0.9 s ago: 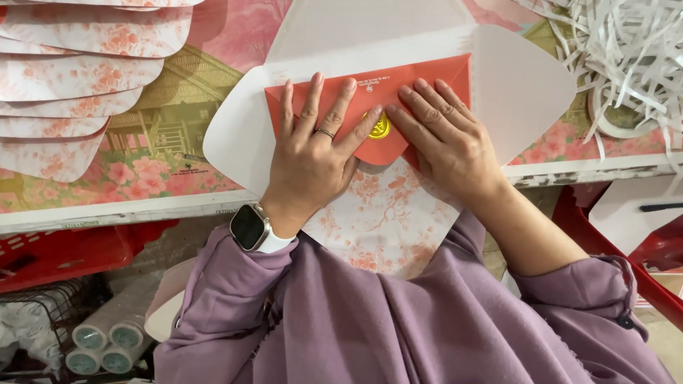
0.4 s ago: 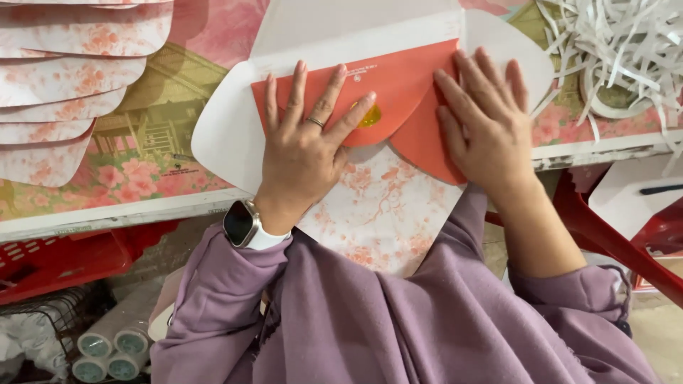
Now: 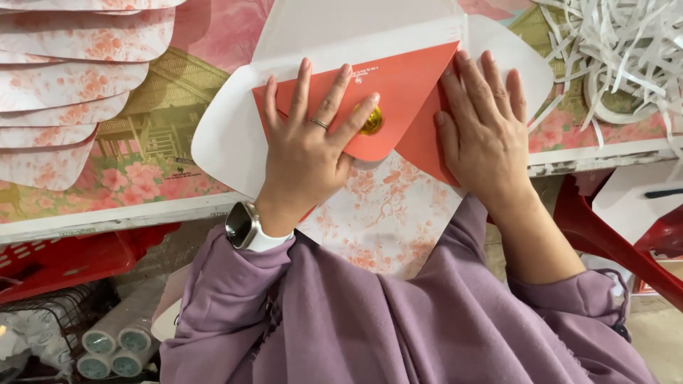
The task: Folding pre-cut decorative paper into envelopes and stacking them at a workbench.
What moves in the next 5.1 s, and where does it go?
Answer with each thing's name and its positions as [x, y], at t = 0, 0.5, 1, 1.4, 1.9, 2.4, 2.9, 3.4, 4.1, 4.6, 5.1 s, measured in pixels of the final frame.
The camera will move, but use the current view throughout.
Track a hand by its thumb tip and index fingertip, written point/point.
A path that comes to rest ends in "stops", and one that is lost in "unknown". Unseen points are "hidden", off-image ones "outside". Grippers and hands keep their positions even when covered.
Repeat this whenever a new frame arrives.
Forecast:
red floral envelope with gold seal: [370, 128] [370, 125] [371, 123] [372, 130] [361, 136] [355, 132] [46, 9] outside stops
red floral envelope with gold seal: [360, 41] [360, 41] [360, 41] [360, 41] [360, 41] [360, 41] [360, 41] [368, 117] stops
left hand: [337, 135]/[376, 95] [339, 135]/[382, 92] [339, 128]/[383, 91] [392, 163]/[379, 95] [345, 211]/[360, 179] [277, 186]/[262, 149] [222, 97]/[210, 70] [262, 94]/[254, 89] [252, 94]/[261, 83] [250, 94]/[262, 85] [295, 111]/[302, 81]
right hand: [442, 111]/[444, 71] [454, 96]/[452, 56] [449, 93]/[448, 58] [449, 93]/[451, 45] [412, 137]/[393, 111] [440, 128]/[444, 87] [400, 123]/[394, 96] [480, 35]/[474, 19] [499, 64]/[499, 38] [459, 80]/[451, 47] [460, 79]/[453, 43]

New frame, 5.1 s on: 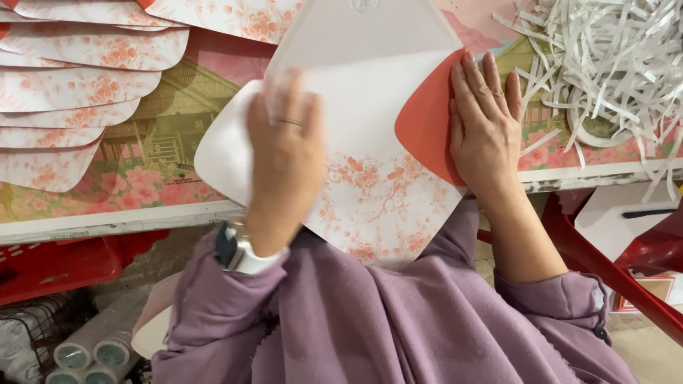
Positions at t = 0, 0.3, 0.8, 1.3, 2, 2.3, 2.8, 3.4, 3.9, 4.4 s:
red floral envelope with gold seal: [368, 130] [368, 127] [366, 125] [369, 126] [367, 131] [360, 141] [370, 142] [372, 143] [378, 141] [372, 144]
left hand: [305, 122]/[314, 95] [422, 164]/[434, 129] [423, 161]/[428, 128] [398, 153]/[423, 122] [299, 134]/[286, 96] [237, 154]/[239, 119] [309, 144]/[282, 105] [299, 134]/[263, 52] [313, 133]/[342, 89] [320, 158]/[339, 137]
right hand: [460, 99]/[454, 67] [457, 99]/[451, 70] [454, 97]/[448, 67] [472, 142]/[454, 106] [450, 117]/[449, 84] [452, 104]/[446, 101] [446, 102]/[449, 103] [449, 105]/[450, 16] [458, 96]/[422, 79] [393, 175]/[395, 152]

